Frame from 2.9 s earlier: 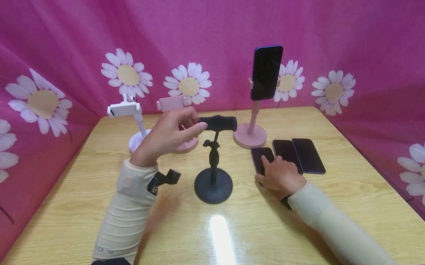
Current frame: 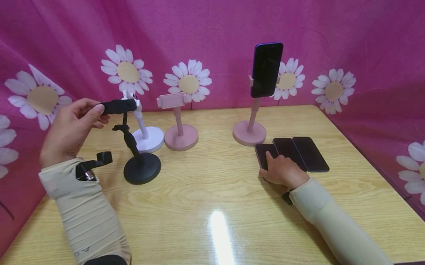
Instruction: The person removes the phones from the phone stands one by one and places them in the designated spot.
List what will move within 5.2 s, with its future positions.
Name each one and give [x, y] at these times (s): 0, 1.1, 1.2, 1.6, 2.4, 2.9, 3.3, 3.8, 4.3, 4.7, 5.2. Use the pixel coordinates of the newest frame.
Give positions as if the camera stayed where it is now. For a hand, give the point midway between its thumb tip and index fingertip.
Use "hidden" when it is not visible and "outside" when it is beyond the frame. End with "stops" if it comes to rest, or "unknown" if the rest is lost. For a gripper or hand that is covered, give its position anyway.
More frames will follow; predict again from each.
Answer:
tall pink phone stand: [253, 116] [253, 116] [253, 116] [253, 116] [253, 116] [253, 116] [253, 116] [255, 116] [255, 116] [253, 116] [244, 117]
blue-edged smartphone: [267, 70] [267, 70] [267, 70] [267, 70] [267, 70] [267, 70] [267, 70] [267, 69] [266, 70] [265, 69] [252, 70]
left hand: [114, 109] [101, 105] [98, 103] [81, 94] [203, 91] [239, 79] [246, 85] [246, 87] [248, 88] [246, 87] [236, 82]
right hand: [265, 160] [265, 160] [265, 160] [265, 160] [266, 120] [284, 83] [281, 83] [278, 83] [276, 83] [273, 82] [263, 85]

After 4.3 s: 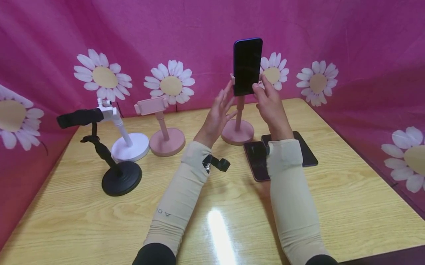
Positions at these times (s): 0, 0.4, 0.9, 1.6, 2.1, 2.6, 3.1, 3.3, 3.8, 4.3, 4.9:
tall pink phone stand: [240, 115] [238, 115] [229, 117] [220, 125] [215, 132] [216, 137] [216, 141] [216, 143] [215, 150] [214, 156] [214, 159]
blue-edged smartphone: [247, 67] [246, 67] [233, 68] [222, 76] [217, 84] [218, 89] [218, 92] [218, 94] [217, 101] [216, 106] [215, 109]
left hand: [230, 87] [228, 86] [217, 81] [208, 89] [202, 98] [202, 102] [201, 103] [202, 103] [204, 109] [206, 120] [203, 125]
right hand: [259, 80] [255, 80] [246, 82] [237, 89] [233, 94] [232, 99] [233, 103] [233, 105] [234, 113] [235, 119] [232, 116]

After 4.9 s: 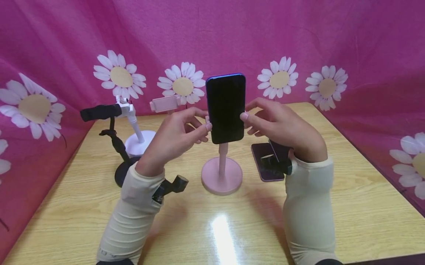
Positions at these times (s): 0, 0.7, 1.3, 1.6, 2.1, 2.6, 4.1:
blue-edged smartphone: [226, 108] [223, 108] [223, 108] [225, 108] [225, 109] [230, 113] [218, 117]
left hand: [214, 123] [212, 123] [211, 124] [209, 125] [206, 126] [209, 124] [210, 121]
right hand: [243, 115] [215, 91] [214, 93] [216, 92] [216, 94] [218, 97] [207, 104]

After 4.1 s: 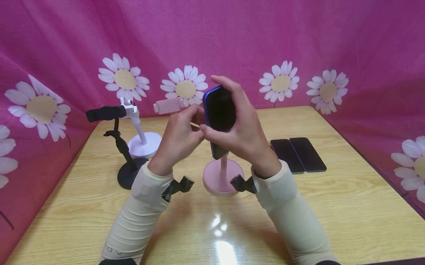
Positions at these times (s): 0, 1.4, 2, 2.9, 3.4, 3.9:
tall pink phone stand: [224, 163] [175, 147] [167, 148] stops
blue-edged smartphone: [220, 119] [239, 113] [239, 135] [239, 153] [240, 157] [240, 161]
left hand: [212, 123] [159, 118] [151, 119] [150, 119] [151, 119] [149, 115]
right hand: [210, 106] [231, 96] [233, 120] [236, 141] [236, 145] [236, 149]

